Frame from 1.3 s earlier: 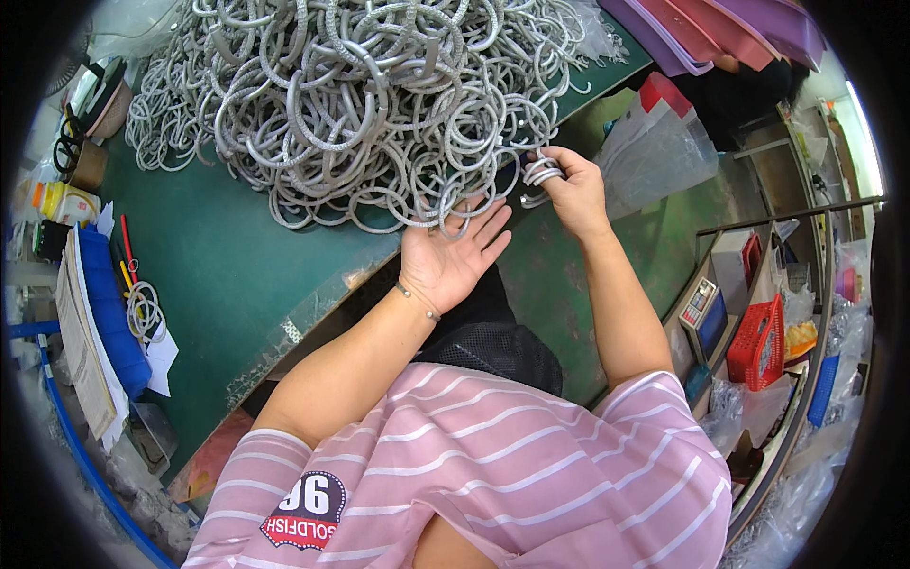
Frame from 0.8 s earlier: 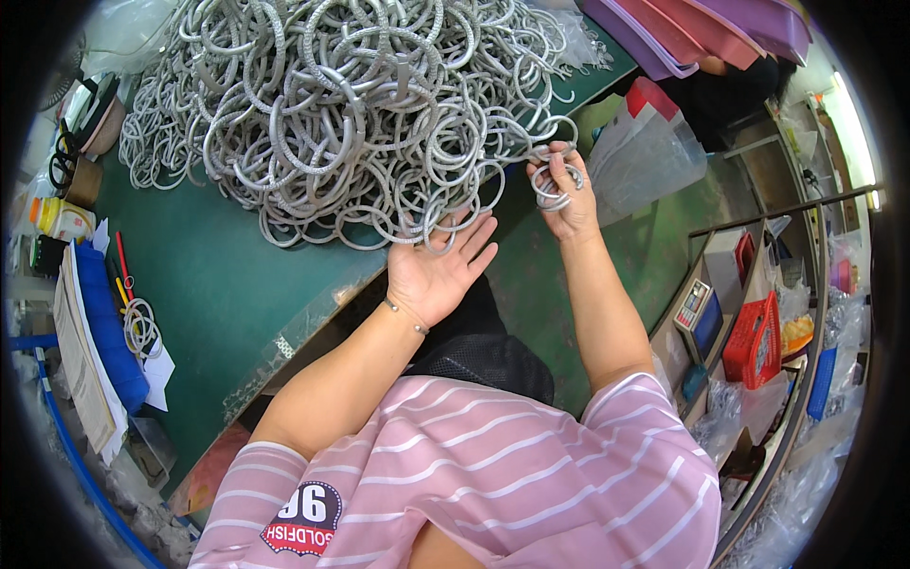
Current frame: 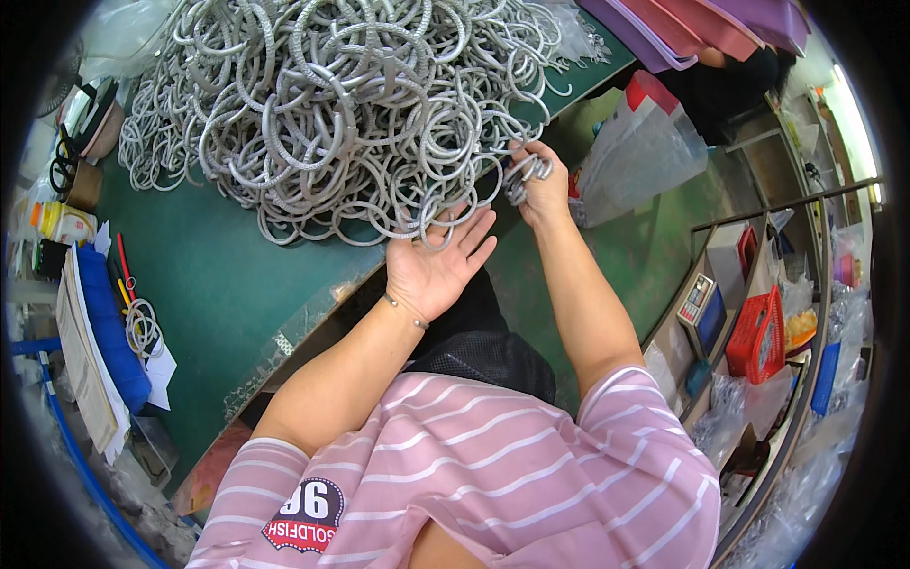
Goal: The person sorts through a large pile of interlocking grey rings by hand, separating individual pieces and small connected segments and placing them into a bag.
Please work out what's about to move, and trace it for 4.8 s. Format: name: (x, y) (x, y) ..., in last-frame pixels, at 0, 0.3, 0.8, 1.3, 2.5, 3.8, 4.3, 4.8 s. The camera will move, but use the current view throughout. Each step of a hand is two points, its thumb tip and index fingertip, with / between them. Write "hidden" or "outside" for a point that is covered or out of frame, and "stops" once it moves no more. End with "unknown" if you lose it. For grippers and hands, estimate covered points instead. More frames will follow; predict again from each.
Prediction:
bunch of grey rings: (525, 175) (545, 181) (544, 183) (560, 140) (560, 134) (505, 252) (509, 259) (495, 278)
single grey open ring: hidden hidden hidden hidden hidden (431, 240) (437, 255) (402, 270)
left hand: (408, 204)/(467, 200) (414, 209)/(463, 206) (413, 207)/(464, 205) (416, 209)/(463, 207) (411, 210)/(469, 208) (420, 217)/(473, 213) (414, 233)/(457, 231) (379, 266)/(417, 267)
right hand: (512, 145)/(513, 141) (544, 146)/(538, 148) (533, 165)/(533, 133) (560, 121)/(568, 115) (558, 123)/(560, 117) (484, 239)/(474, 240) (495, 225)/(470, 222) (476, 279)/(470, 256)

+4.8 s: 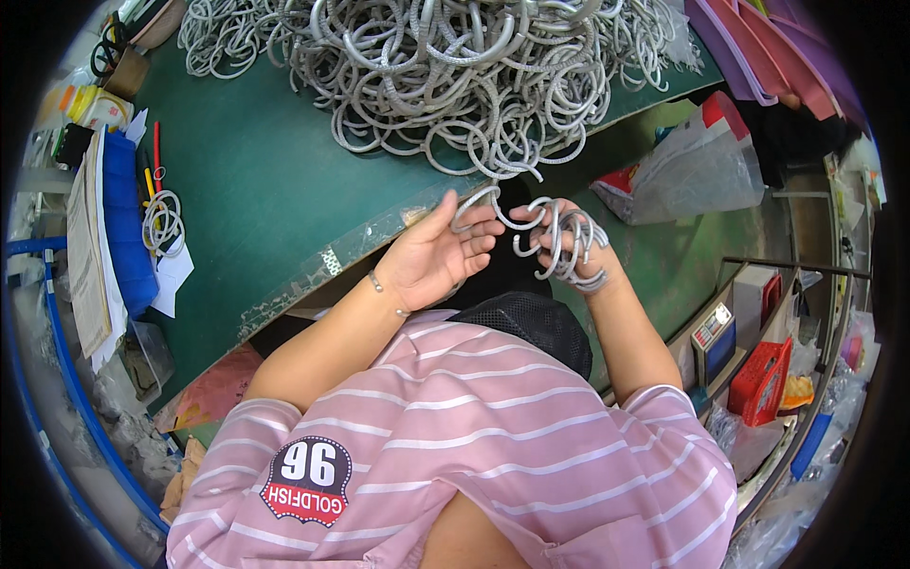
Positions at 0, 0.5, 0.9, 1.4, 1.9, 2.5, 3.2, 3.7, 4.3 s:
bunch of grey rings: (566, 243) (561, 233) (581, 216) (557, 193) (552, 234) (557, 236) (480, 266) hidden hidden
single grey open ring: (476, 211) (485, 202) (518, 211) (514, 194) (466, 223) (493, 202) (392, 264) hidden hidden
clear plastic bag: hidden (464, 255) (464, 255) (464, 255) (464, 255) (464, 255) (464, 255) (415, 290) (437, 283)
left hand: (454, 200)/(492, 211) (453, 226)/(468, 217) (514, 226)/(510, 223) (507, 201)/(498, 194) (452, 228)/(452, 205) (485, 206)/(500, 204) (397, 286)/(389, 280) (399, 302)/(396, 277) (418, 283)/(422, 267)
right hand: (549, 239)/(545, 214) (551, 201)/(548, 186) (561, 177)/(565, 167) (554, 171)/(551, 146) (547, 196)/(544, 194) (541, 203)/(539, 204) (479, 258)/(469, 245) (397, 242)/(384, 221) (453, 275)/(457, 271)

